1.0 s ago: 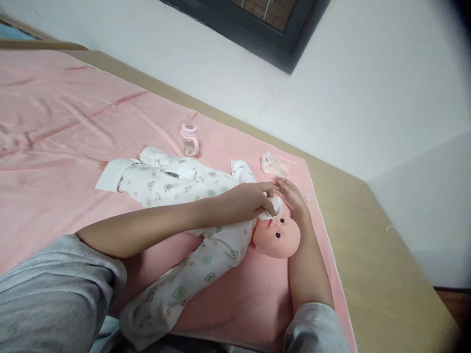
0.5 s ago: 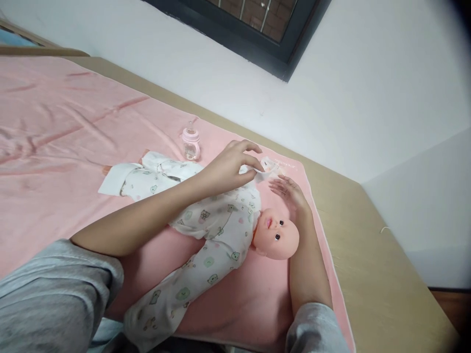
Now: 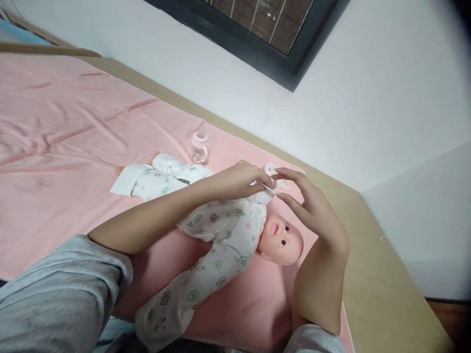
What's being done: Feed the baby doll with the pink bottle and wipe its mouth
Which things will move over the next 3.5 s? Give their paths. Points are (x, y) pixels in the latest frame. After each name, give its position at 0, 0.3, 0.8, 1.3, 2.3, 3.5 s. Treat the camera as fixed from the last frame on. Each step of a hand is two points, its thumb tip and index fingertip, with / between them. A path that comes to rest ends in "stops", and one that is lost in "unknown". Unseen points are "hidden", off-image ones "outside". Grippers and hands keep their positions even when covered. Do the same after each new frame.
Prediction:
white folded wipe: (265, 192) (264, 189) (291, 177) (284, 172) stops
pink baby bottle: (199, 147) (199, 147) (199, 147) (198, 147) (201, 141) (265, 179)
clear bottle cap: hidden hidden (300, 205) (300, 205) hidden (318, 184)
left hand: (265, 188)/(272, 192) (256, 171)/(264, 175) (192, 128)/(190, 116) (195, 150)/(199, 137) (203, 147)/(205, 135) (260, 189)/(277, 174)
right hand: (281, 195)/(276, 171) (278, 189)/(287, 189) (297, 181)/(295, 175) (292, 176)/(292, 173) unknown

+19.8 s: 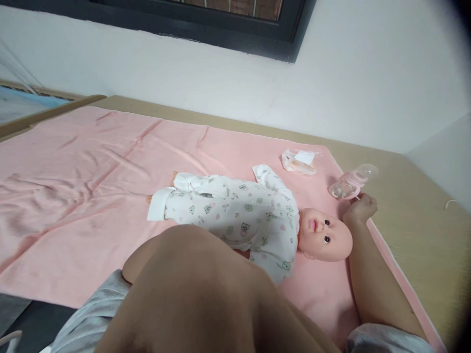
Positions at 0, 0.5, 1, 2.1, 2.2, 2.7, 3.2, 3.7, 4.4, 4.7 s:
pink baby bottle: (349, 184) (349, 184) (348, 184) (354, 164) (347, 167) (303, 185) (291, 193) (227, 136) (211, 150) (212, 153)
clear bottle cap: (366, 174) (366, 174) (365, 173) (384, 149) (385, 147) (330, 175) (325, 186) (349, 178) (334, 192) (334, 192)

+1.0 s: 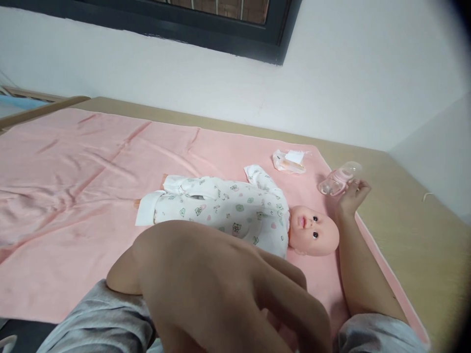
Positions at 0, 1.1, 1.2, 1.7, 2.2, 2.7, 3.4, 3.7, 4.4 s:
pink baby bottle: (336, 181) (339, 162) (332, 165) (290, 183) (279, 192) (216, 137) (202, 152) (203, 155) (204, 157)
clear bottle cap: (351, 171) (365, 147) (365, 145) (315, 174) (310, 184) (336, 176) (324, 190) stops
left hand: outside (292, 218)/(312, 189) (292, 199)/(304, 159) (290, 205)/(298, 164) (281, 207)/(293, 181) (213, 153)/(215, 127) (206, 159)/(196, 138) (207, 163)/(198, 144) (207, 165)/(199, 147)
right hand: (356, 182)/(355, 181) (340, 165)/(361, 152) (334, 171)/(354, 153) (283, 203)/(297, 174) (299, 204)/(325, 162) (327, 177)/(342, 168) (337, 182)/(335, 184) unknown

